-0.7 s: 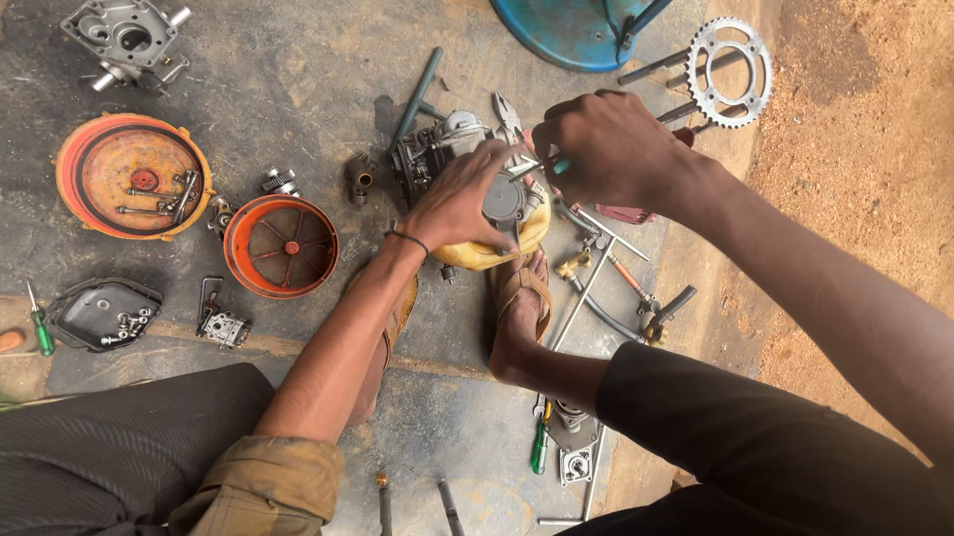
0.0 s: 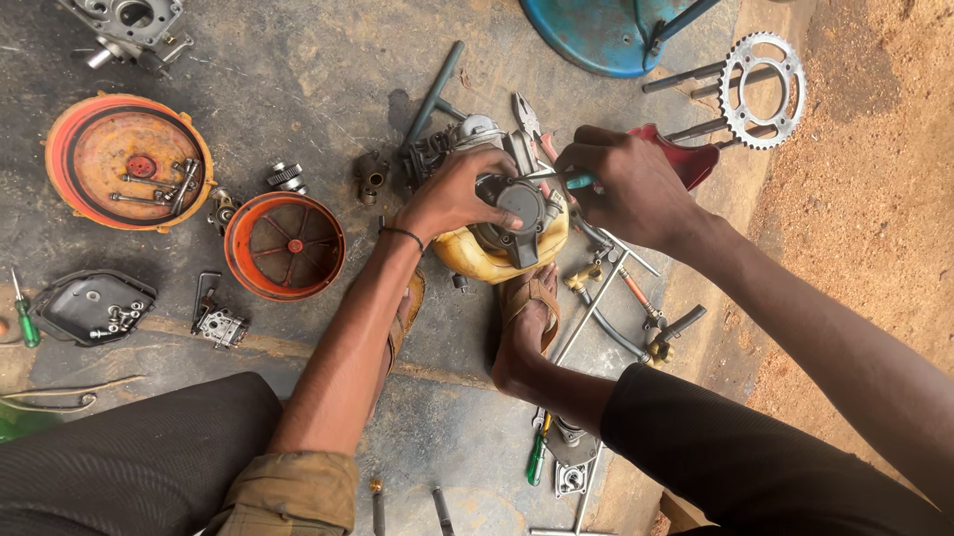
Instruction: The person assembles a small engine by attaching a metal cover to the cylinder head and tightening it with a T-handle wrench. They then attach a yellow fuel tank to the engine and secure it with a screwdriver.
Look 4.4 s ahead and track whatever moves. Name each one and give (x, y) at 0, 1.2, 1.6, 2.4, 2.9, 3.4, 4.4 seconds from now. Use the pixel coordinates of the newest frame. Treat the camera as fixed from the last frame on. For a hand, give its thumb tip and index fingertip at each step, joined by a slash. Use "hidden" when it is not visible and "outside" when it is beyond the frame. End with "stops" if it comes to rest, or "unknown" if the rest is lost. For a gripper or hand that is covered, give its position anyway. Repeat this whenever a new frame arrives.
T-handle wrench with teal grip: (575, 182) (528, 164) (546, 175) (509, 150) (509, 156) (539, 167) (537, 183)
left hand: (515, 229)/(512, 182) (520, 224)/(510, 176) (525, 204)/(511, 173) (487, 178)/(495, 167) (513, 172)/(512, 159) (505, 184)/(531, 167) (512, 193)/(536, 180)
right hand: (579, 185)/(564, 178) (520, 172)/(521, 154) (534, 132)/(531, 143) (545, 160)/(548, 142) (534, 142)/(551, 186) (547, 192)/(533, 142) (561, 182)/(553, 161)

